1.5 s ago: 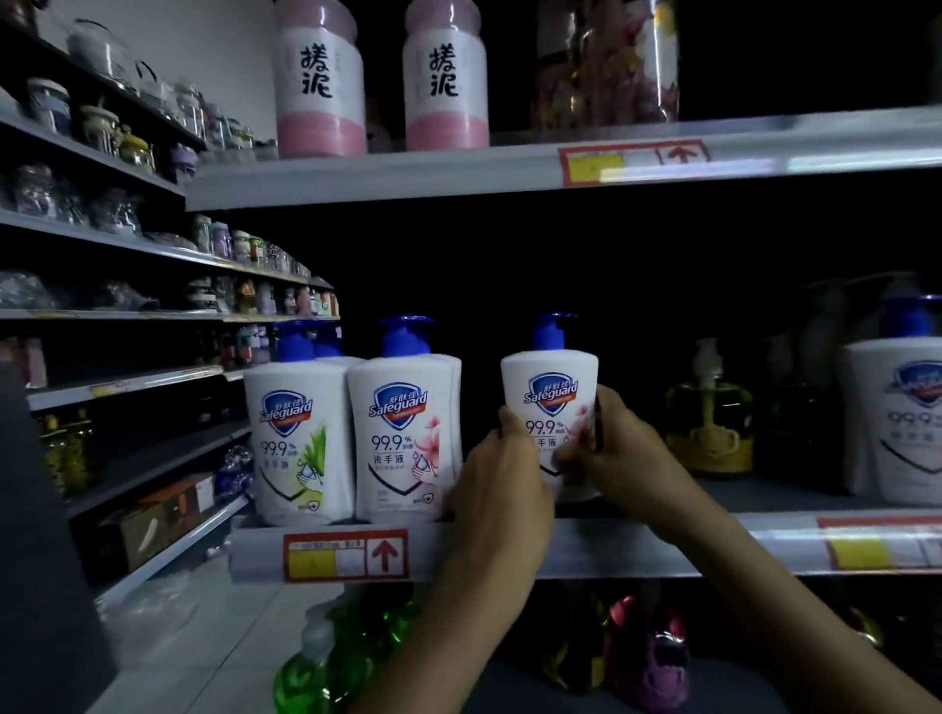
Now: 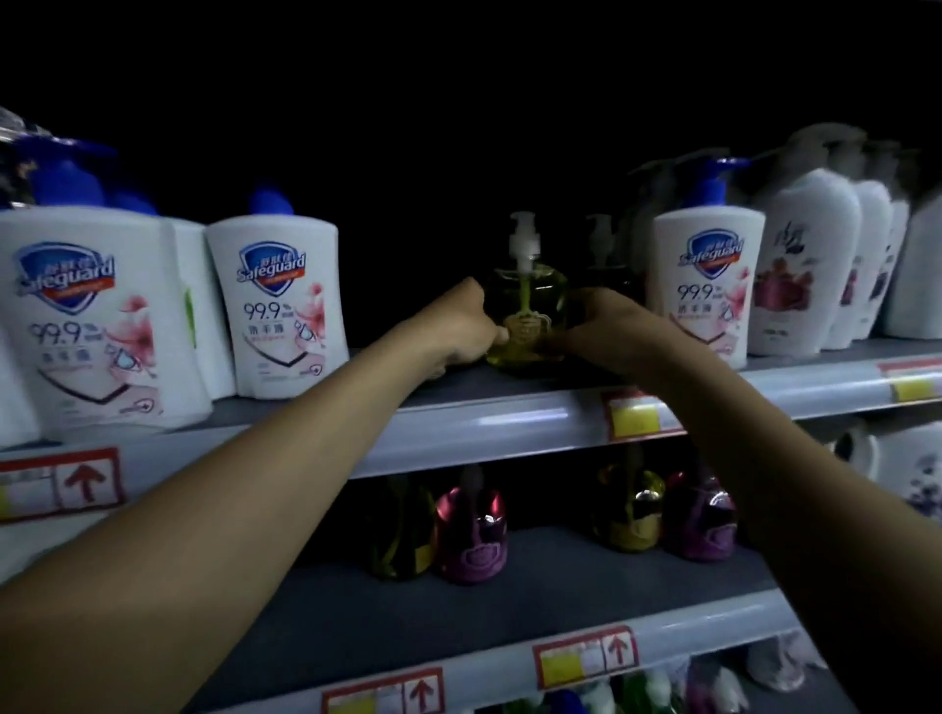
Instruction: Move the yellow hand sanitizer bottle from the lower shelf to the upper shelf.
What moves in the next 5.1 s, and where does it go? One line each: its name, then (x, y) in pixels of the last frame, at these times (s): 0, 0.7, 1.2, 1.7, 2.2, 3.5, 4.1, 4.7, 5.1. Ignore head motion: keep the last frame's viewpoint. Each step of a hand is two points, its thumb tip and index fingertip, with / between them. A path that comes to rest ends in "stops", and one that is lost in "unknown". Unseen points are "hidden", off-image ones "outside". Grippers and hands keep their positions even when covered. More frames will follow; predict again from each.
yellow hand sanitizer bottle: (525, 312) (460, 420) (428, 585) (506, 600) (571, 310) hidden (528, 300) stops
white Safeguard pump bottle: (706, 283) (706, 283) (706, 283) (706, 283) (706, 283) (536, 264) (275, 308) (256, 324) (256, 324)
left hand: (506, 329)/(490, 303) (413, 469)/(363, 368) (409, 620)/(377, 543) (499, 639)/(471, 550) (591, 322)/(549, 208) (493, 267)/(462, 201) (260, 337)/(173, 245) (562, 303)/(570, 284) (617, 295)/(617, 288)
right hand: (526, 347)/(535, 336) (480, 461)/(509, 383) (444, 613)/(455, 538) (531, 609)/(536, 541) (609, 311)/(625, 236) (518, 334)/(528, 260) (286, 349)/(267, 267) (671, 274)/(668, 261) (666, 263)/(652, 224)

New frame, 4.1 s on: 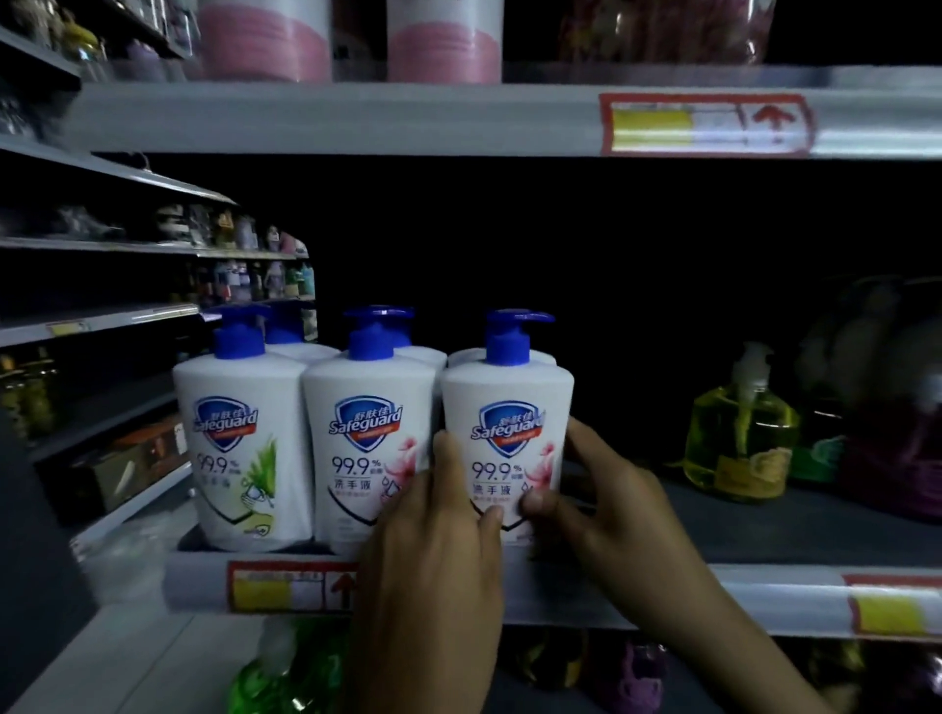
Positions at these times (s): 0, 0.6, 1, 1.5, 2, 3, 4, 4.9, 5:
green hand sanitizer bottle: (818, 442) (818, 442) (818, 442) (817, 459) (813, 478) outside outside outside outside
left hand: (515, 494)/(445, 398) (817, 485)/(818, 456) (843, 447)/(840, 436) (756, 454)/(757, 383) (830, 488)/(793, 432) outside outside/(317, 670) outside outside
right hand: (522, 495)/(520, 423) (930, 444)/(922, 424) (905, 415)/(884, 366) (790, 406)/(768, 379) (864, 511)/(813, 473) outside outside/(452, 645) outside outside

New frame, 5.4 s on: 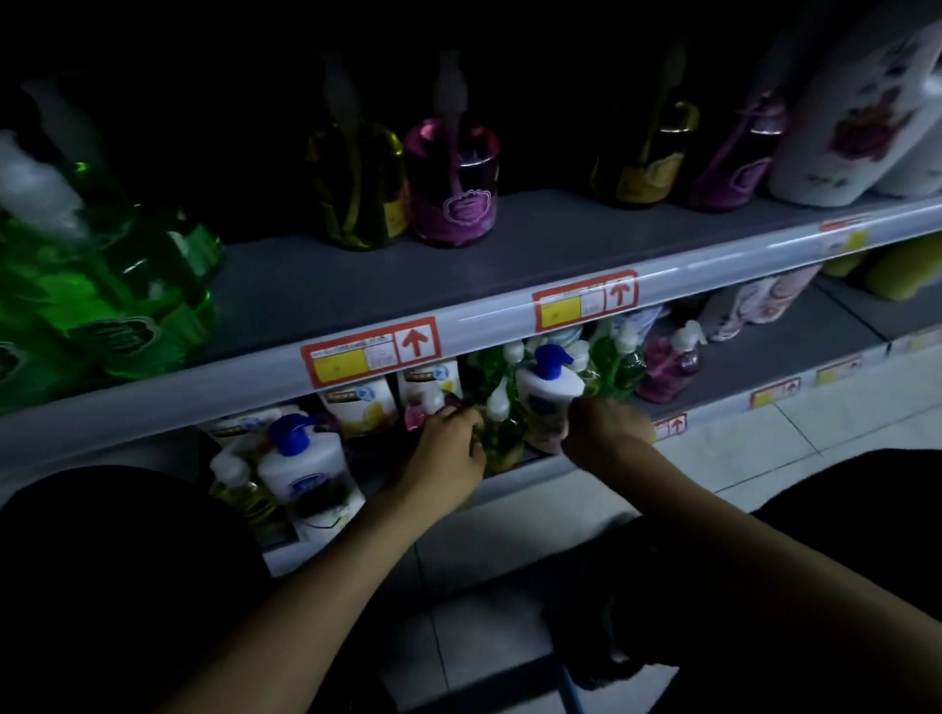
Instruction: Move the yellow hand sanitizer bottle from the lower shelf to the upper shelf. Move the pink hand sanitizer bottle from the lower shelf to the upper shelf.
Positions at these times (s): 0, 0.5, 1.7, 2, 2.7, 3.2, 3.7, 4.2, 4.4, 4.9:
white Safeguard pump bottle: (549, 400) (550, 397) hidden outside outside outside stops
left hand: (475, 437)/(480, 431) (484, 419)/(505, 387) unknown
right hand: (567, 434)/(574, 411) (546, 418)/(570, 378) unknown

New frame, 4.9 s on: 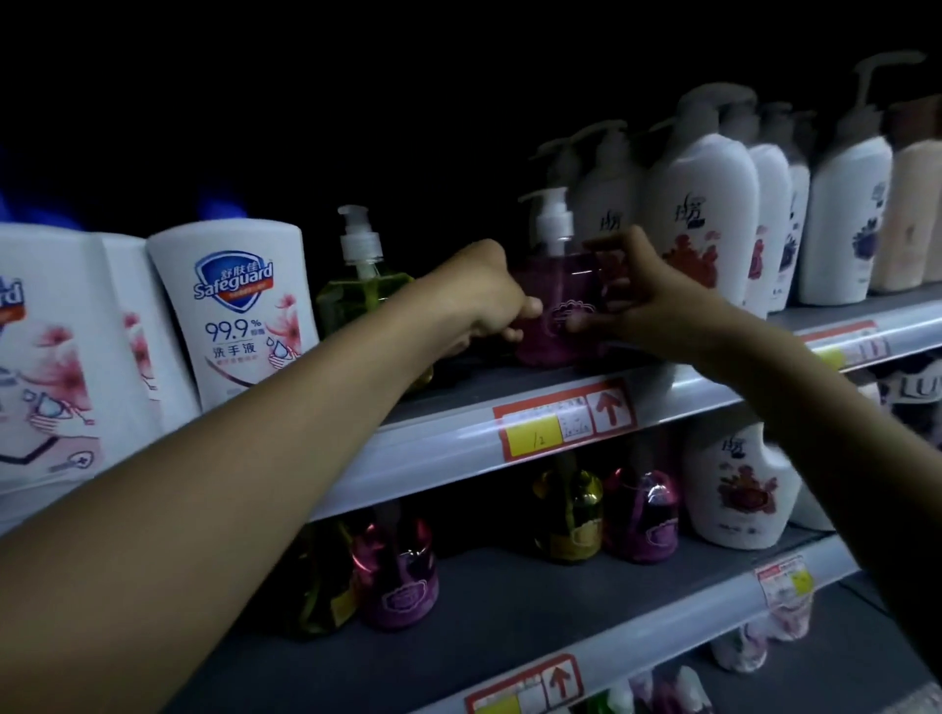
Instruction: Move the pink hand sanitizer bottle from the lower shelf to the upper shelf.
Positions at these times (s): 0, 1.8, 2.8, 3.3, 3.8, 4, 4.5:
pink hand sanitizer bottle: (559, 306) (478, 581) (485, 569) stops
left hand: (534, 302)/(522, 305) (436, 614)/(432, 551) outside unknown
right hand: (573, 328)/(581, 255) (503, 602)/(506, 510) outside unknown

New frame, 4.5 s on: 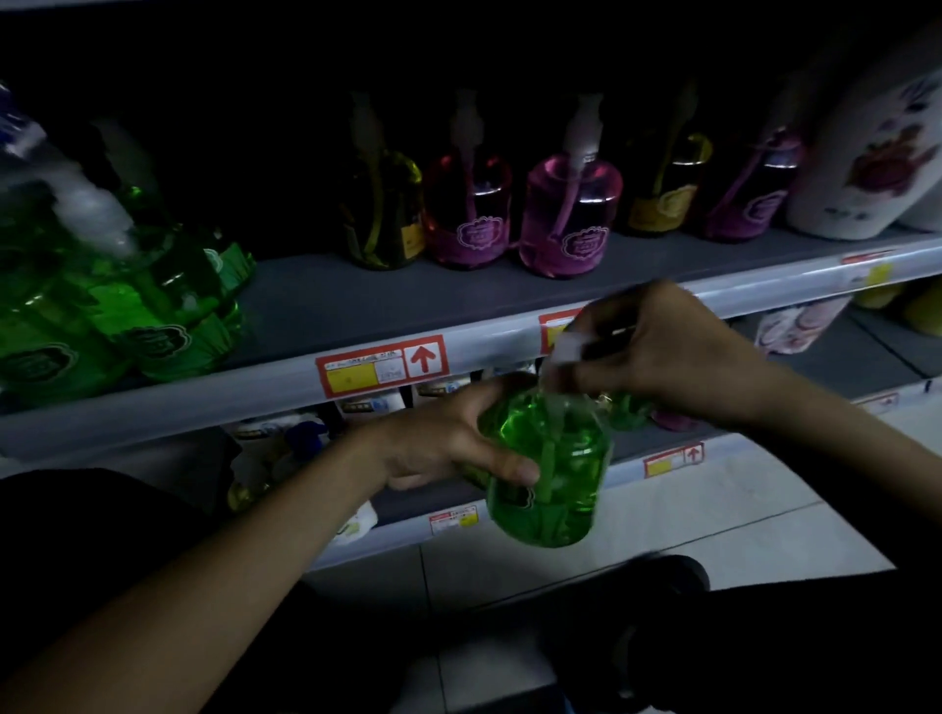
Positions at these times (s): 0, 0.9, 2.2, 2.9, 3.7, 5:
green hand sanitizer bottle: (548, 468) (360, 276) (290, 240) stops
green hand sanitizer bottle: (629, 411) (629, 411) (629, 411) (629, 411) (636, 415) (304, 260)
left hand: (539, 482)/(572, 400) (325, 289)/(259, 211) (203, 276)/(219, 253) (584, 463)/(590, 453) (598, 453)/(603, 406) (385, 354)/(341, 292)
right hand: (544, 381)/(564, 369) (360, 229)/(333, 174) (322, 286)/(294, 209) (650, 441)/(647, 445) (633, 415)/(641, 381) (335, 312)/(352, 188)

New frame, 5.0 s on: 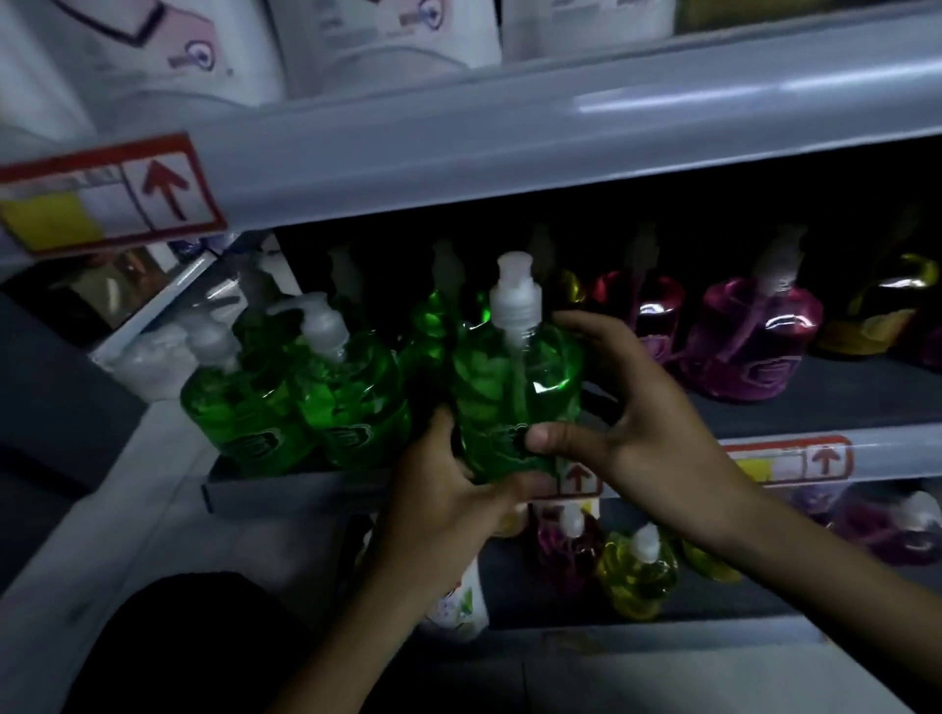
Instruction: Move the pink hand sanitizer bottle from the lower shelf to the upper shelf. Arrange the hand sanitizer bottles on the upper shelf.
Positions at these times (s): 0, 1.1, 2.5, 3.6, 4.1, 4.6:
green hand sanitizer bottle: (515, 397) (458, 388) (494, 349) (494, 349) hidden hidden
yellow hand sanitizer bottle: (555, 291) (555, 291) hidden outside outside outside
left hand: (557, 478)/(518, 407) (452, 416)/(434, 345) (598, 289)/(597, 313) unknown
right hand: (521, 436)/(546, 315) (473, 413)/(493, 316) (671, 360)/(652, 275) outside outside outside

